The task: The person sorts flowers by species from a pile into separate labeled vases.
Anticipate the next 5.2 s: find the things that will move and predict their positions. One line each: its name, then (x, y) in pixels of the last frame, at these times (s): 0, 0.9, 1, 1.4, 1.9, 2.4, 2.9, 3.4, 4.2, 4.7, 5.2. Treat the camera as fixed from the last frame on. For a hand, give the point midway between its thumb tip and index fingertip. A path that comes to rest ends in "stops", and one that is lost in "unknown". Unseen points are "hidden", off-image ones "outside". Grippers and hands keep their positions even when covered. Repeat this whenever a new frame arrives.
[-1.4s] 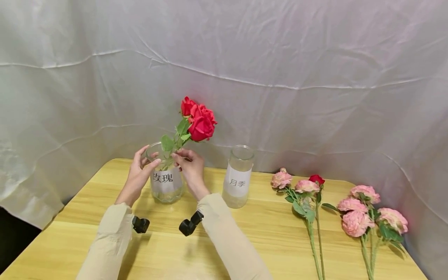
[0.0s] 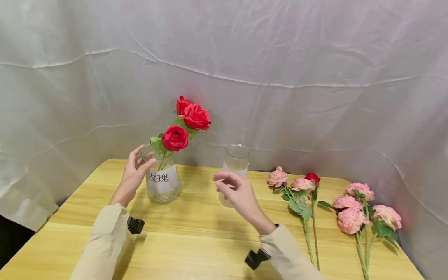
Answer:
half-open red rose: (314, 212) (314, 212) (314, 212) (314, 212) (314, 212) (314, 212) (313, 214) (317, 211) (332, 178) (331, 175) (321, 173)
right hand: (217, 180) (317, 182) (319, 183) (318, 197) (317, 212) (316, 214) (313, 218) (318, 215) (319, 194) (312, 187) (296, 180)

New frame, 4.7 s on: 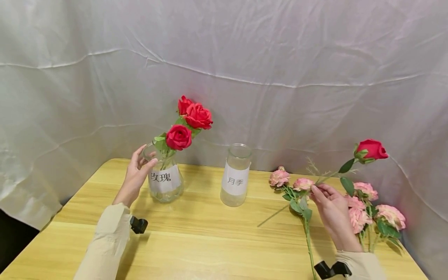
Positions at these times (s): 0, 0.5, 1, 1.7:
half-open red rose: (333, 174) (323, 172) (305, 156) (279, 120)
right hand: (314, 186) (298, 180) (281, 164) (250, 132)

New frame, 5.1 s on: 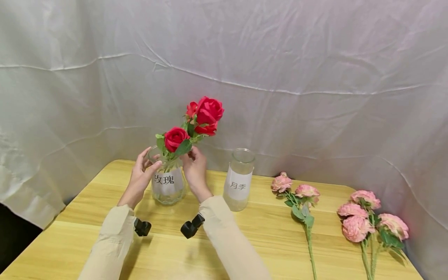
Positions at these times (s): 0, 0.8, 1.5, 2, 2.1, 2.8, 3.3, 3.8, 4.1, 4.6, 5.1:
left hand: (156, 154) (155, 154) (155, 154) (155, 154) (155, 153) (149, 159) (197, 190) (230, 179) (236, 177) stops
right hand: (183, 151) (183, 166) (196, 187) (230, 201) (241, 200) (302, 198) (328, 202) (331, 205) (331, 205) (327, 206) (316, 217)

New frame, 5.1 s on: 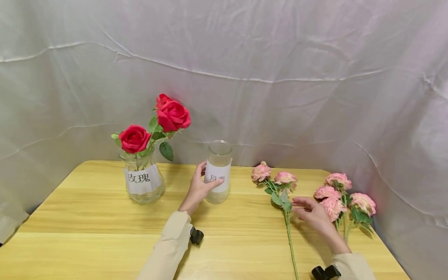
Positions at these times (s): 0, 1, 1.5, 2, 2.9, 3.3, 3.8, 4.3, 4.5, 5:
pink China rose sprig: (282, 199) (282, 199) (282, 199) (282, 197) (286, 179) (303, 167) (319, 161) (323, 153) (326, 145) (324, 130)
right hand: (294, 203) (293, 218) (288, 219) (287, 218) (286, 203) (287, 189) (292, 172) (291, 160) (292, 153) (288, 138)

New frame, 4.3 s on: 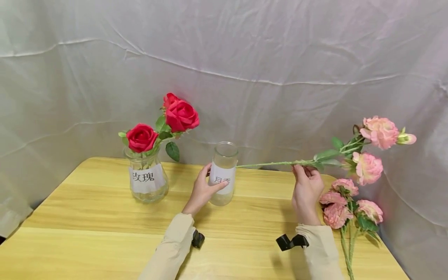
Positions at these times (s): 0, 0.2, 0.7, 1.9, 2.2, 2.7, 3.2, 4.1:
pink China rose sprig: (333, 158) (336, 151) (335, 134) (274, 116) (259, 118) (246, 124) (240, 134) (240, 134)
right hand: (299, 164) (300, 157) (296, 141) (255, 138) (245, 141) (238, 147) (241, 149) (284, 172)

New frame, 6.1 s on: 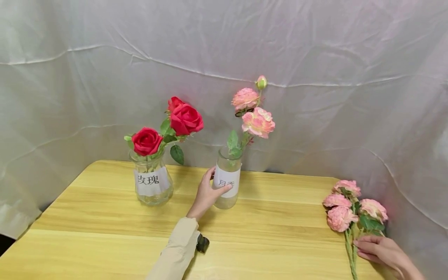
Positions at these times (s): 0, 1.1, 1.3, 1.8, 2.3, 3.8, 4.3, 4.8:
pink China rose sprig: (361, 219) (347, 186) (352, 184) (349, 182) (326, 177) (307, 116) (301, 124) (275, 123)
right hand: (354, 244) (341, 220) (342, 216) (334, 214) (303, 209) (268, 141) (256, 144) (242, 150)

